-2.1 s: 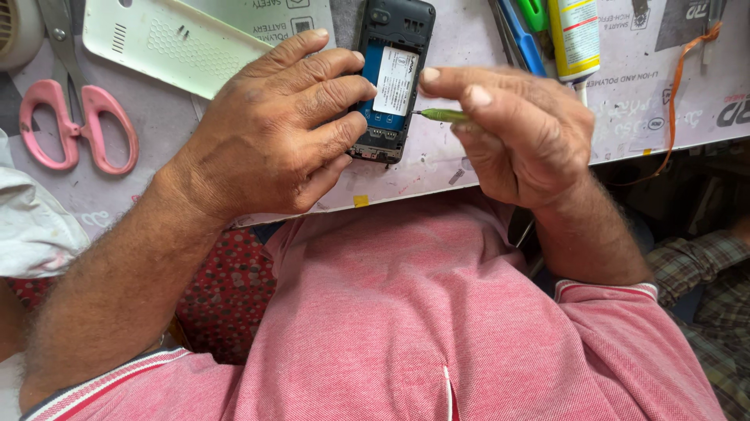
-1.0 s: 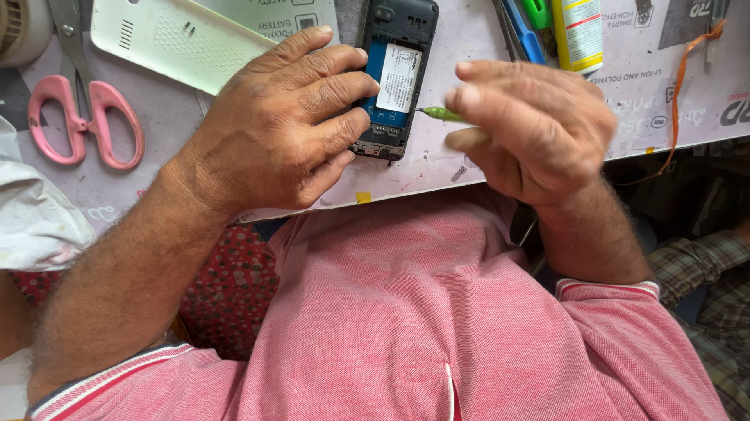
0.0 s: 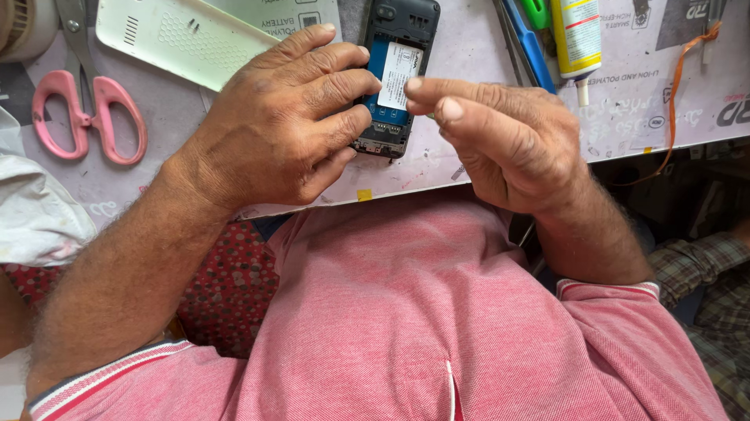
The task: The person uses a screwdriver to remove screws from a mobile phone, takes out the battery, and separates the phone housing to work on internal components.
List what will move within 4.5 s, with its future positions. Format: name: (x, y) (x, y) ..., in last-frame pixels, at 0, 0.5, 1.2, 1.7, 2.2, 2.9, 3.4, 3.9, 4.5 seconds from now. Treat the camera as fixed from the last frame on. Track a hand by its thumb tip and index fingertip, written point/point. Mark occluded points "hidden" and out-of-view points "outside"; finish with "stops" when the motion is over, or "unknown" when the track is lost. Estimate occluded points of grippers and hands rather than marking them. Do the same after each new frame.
green precision screwdriver: (454, 111) (469, 112) (449, 109) (445, 112) (459, 11) outside outside outside outside
black phone with open back: (397, 74) (393, 76) (391, 74) (395, 75) (380, 69) (379, 96) stops
left hand: (348, 152)/(358, 119) (346, 153)/(361, 120) (346, 154)/(361, 119) (347, 155)/(361, 120) (338, 150)/(352, 114) (384, 197)/(349, 202) (390, 191)/(360, 193) (201, 10)/(157, 5) outside
right hand: (442, 128)/(445, 99) (466, 124)/(482, 80) (433, 121)/(460, 78) (441, 116)/(465, 78) outside outside outside outside outside

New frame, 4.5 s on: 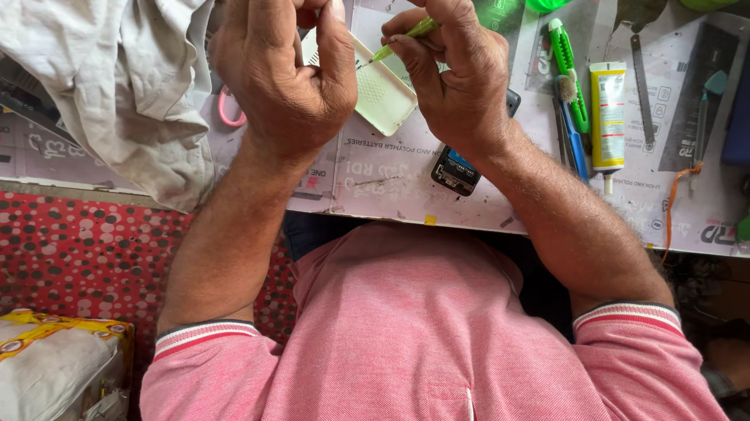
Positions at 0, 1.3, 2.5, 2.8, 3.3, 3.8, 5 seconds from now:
green precision screwdriver: (408, 36) (429, 48) (529, 52) (517, 51) (512, 52) (509, 50) (506, 54)
tiny dark screw: (359, 67) (379, 73) (441, 70) (426, 75) (422, 76) (436, 63) hidden
left hand: (324, 7)/outside outside/(316, 16) (411, 90)/(414, 68) (419, 97)/(421, 78) (421, 90)/(411, 79) (428, 78)/(417, 70) (431, 74)/(423, 73)
right hand: (391, 37)/outside (411, 50)/(431, 13) (521, 54)/(575, 6) (512, 53)/(564, 5) (508, 55)/(558, 7) (500, 60)/(555, 2) (493, 60)/(547, 3)

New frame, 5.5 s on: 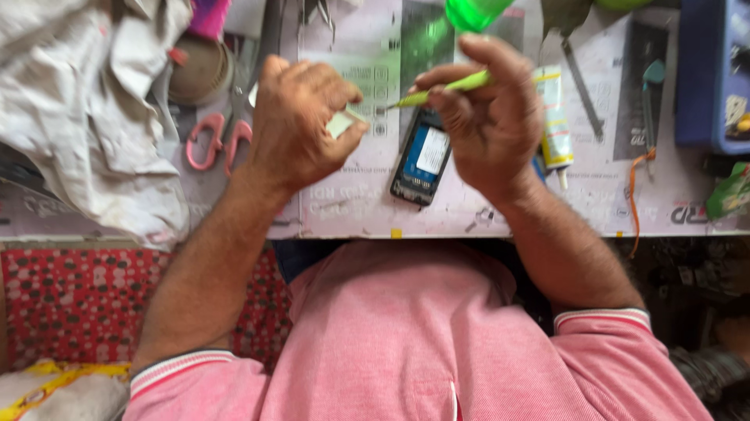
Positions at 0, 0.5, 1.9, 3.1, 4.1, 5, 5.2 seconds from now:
green precision screwdriver: (443, 90) (453, 145) (420, 169) (405, 172) stops
black phone with open back: (425, 152) (412, 168) stops
tiny dark screw: (386, 109) (398, 154) (383, 171) (382, 171) (390, 167) (389, 167) hidden
left hand: (365, 125)/(355, 105) (393, 218)/(380, 196) (401, 221)/(394, 195) (397, 216)/(395, 197) (400, 217)/(398, 192) stops
right hand: (437, 95)/(468, 50) (451, 145)/(479, 110) (420, 173)/(427, 142) (402, 189)/(413, 154) (402, 178)/(411, 151) stops

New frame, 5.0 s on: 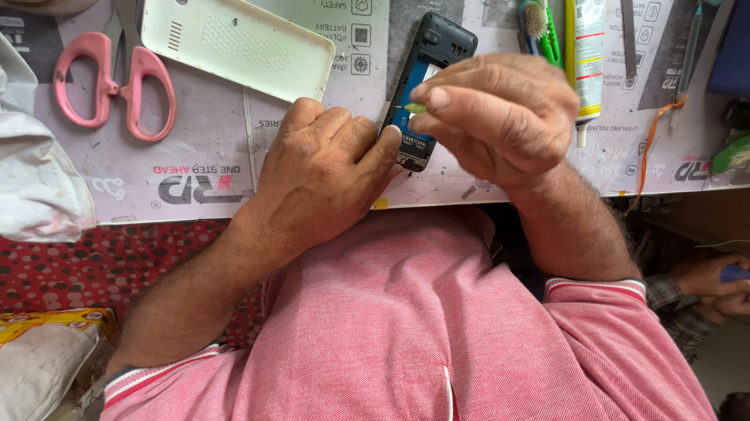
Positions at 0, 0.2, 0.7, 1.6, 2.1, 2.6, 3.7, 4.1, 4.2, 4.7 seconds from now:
green precision screwdriver: (418, 109) (424, 108) (433, 102) (436, 98) (440, 93) (450, 80) (458, 70) (460, 68) (459, 69) (440, 100)
right hand: (407, 120)/(435, 87) (411, 122)/(438, 87) (436, 108)/(447, 70) (435, 103)/(450, 57) (438, 94)/(454, 42) (448, 79)/(469, 18) (462, 58)/(489, 0) (458, 55)/(486, 4) (453, 58)/(482, 7) (432, 102)/(457, 58)

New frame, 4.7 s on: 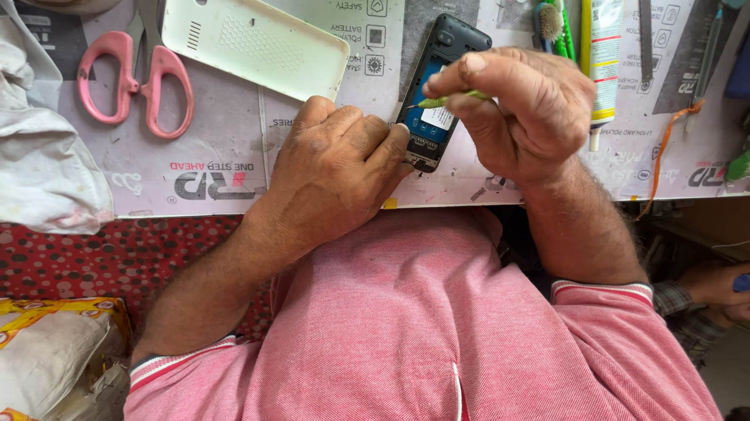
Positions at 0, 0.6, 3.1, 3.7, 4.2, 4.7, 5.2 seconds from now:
green precision screwdriver: (451, 101) (441, 103) outside (417, 30) outside outside outside
black phone with open back: (437, 94) (441, 90) (425, 123) stops
left hand: (410, 169)/(404, 127) (412, 168)/(408, 124) (245, 82)/(215, 70) (219, 60)/(201, 40) (185, 5)/(178, 14) (195, 19)/(180, 28) (195, 26)/(185, 25)
right hand: (444, 103)/(469, 60) (423, 116)/(451, 79) outside (399, 34)/outside outside outside outside

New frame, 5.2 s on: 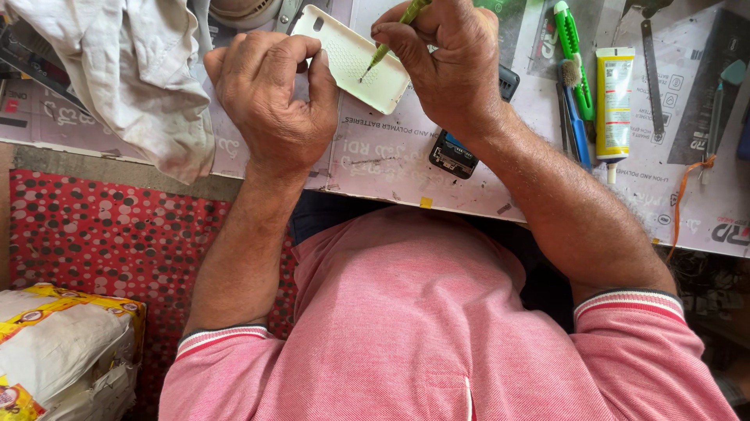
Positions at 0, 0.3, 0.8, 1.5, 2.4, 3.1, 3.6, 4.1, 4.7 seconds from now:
green precision screwdriver: (395, 33) (398, 32) (398, 38) (411, 19) (469, 59) (533, 110) (526, 196) (516, 202) (497, 204)
tiny dark screw: (360, 80) (365, 76) (357, 77) (368, 61) (428, 93) (493, 138) (480, 187) (473, 185) (461, 185)
left hand: (323, 55)/(318, 52) (334, 63)/(325, 59) (356, 92)/(344, 80) (364, 69)/(356, 71) (415, 83)/(403, 88) (444, 137)/(429, 111) (424, 188)/(429, 155) (418, 185)/(425, 155) (422, 184)/(422, 154)
right hand: (380, 27)/(407, 14) (386, 26)/(401, 22) (394, 27)/(418, 6) (387, 33)/outside (444, 66)/outside (507, 116)/(573, 82) (509, 192)/(571, 176) (500, 197)/(561, 188) (483, 200)/(534, 195)

